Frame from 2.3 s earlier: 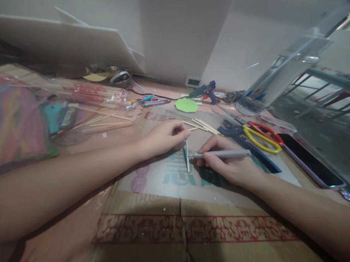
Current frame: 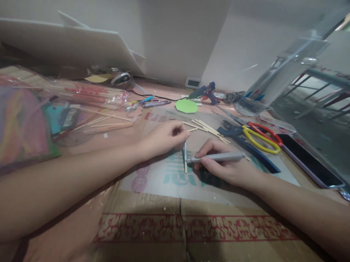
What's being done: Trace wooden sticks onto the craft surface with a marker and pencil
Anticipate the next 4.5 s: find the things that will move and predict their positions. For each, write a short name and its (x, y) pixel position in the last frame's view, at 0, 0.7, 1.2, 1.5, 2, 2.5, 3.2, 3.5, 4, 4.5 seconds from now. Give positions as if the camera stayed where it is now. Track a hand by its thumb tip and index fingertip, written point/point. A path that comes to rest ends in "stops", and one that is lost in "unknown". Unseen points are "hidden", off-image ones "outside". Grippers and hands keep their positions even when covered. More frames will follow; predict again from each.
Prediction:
gray marker: (218, 157) (218, 155) (219, 155) (218, 157) (218, 155) (217, 154) (225, 150) (222, 155) (231, 139) (288, 99)
partly gray-colored wooden stick: (185, 156) (185, 156) (186, 156) (186, 156) (185, 156) (185, 155) (185, 153) (185, 154) (194, 156) (194, 156)
left hand: (189, 134)/(183, 140) (189, 133)/(181, 140) (188, 133)/(181, 140) (189, 133)/(182, 140) (188, 133)/(181, 140) (188, 132)/(182, 139) (189, 132)/(184, 137) (191, 133)/(183, 138) (183, 123)/(174, 132) (138, 105)/(136, 105)
right hand: (198, 161)/(200, 162) (199, 157)/(201, 158) (199, 157)/(202, 159) (198, 161)/(201, 163) (198, 157)/(200, 158) (198, 155)/(200, 156) (205, 150)/(207, 154) (200, 155)/(201, 156) (211, 136)/(211, 140) (271, 88)/(257, 98)

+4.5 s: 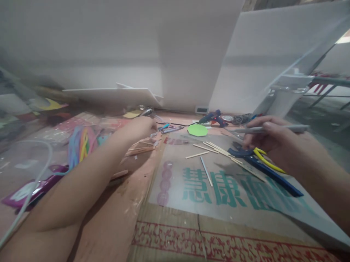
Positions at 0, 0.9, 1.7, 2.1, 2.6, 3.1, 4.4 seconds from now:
gray marker: (271, 130) (282, 174) (260, 188) hidden hidden hidden (136, 150)
peach pencil-like pen: (119, 175) (119, 175) (119, 175) (119, 175) (149, 150) (250, 151) (235, 164)
left hand: (159, 133)/(157, 132) (208, 164)/(213, 161) (196, 167)/(203, 170) unknown
right hand: (256, 122)/(249, 128) (262, 170)/(257, 174) (233, 186)/(228, 178) (222, 156)/(217, 149) (215, 161)/(212, 163) (218, 156)/(222, 162) (216, 160)/(216, 164)

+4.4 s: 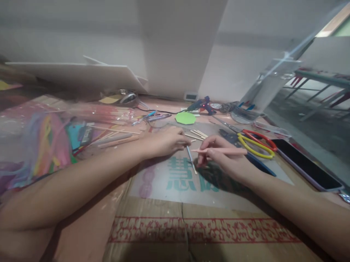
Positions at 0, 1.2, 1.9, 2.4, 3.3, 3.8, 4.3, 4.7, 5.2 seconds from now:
peach pencil-like pen: (221, 151) (216, 148) (214, 151) stops
partly gray-colored wooden stick: (192, 160) (196, 175) stops
left hand: (184, 146)/(190, 146) (192, 192)/(198, 190) (190, 188)/(195, 186) (190, 190)/(195, 186) (190, 190)/(195, 184) (189, 189)/(196, 183) (189, 191)/(196, 182) (189, 190)/(195, 184) (190, 190)/(197, 182)
right hand: (203, 148)/(202, 152) (200, 146)/(205, 150) (200, 154)/(205, 157) (200, 156)/(204, 160) (199, 157)/(204, 160) (199, 152)/(203, 156) (199, 153)/(204, 157) (199, 153)/(203, 156) (199, 156)/(204, 159)

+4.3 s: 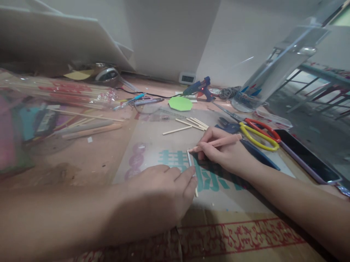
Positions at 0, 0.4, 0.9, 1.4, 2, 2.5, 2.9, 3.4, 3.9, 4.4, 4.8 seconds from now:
partly gray-colored wooden stick: (192, 173) (193, 173) (193, 172) (190, 166) stops
left hand: (184, 192)/(192, 180) (185, 191)/(190, 182) (185, 191)/(193, 179) (191, 189)/(194, 173) (185, 188)/(194, 175) (183, 193)/(190, 180) stops
right hand: (197, 146)/(202, 150) (197, 145)/(202, 150) (197, 149)/(203, 153) (198, 146)/(204, 150) (196, 149)/(193, 150) (197, 144)/(200, 151) (196, 147)/(197, 154) (195, 147)/(197, 153) (196, 149)/(197, 155) (196, 150)/(196, 155) (195, 144)/(195, 151)

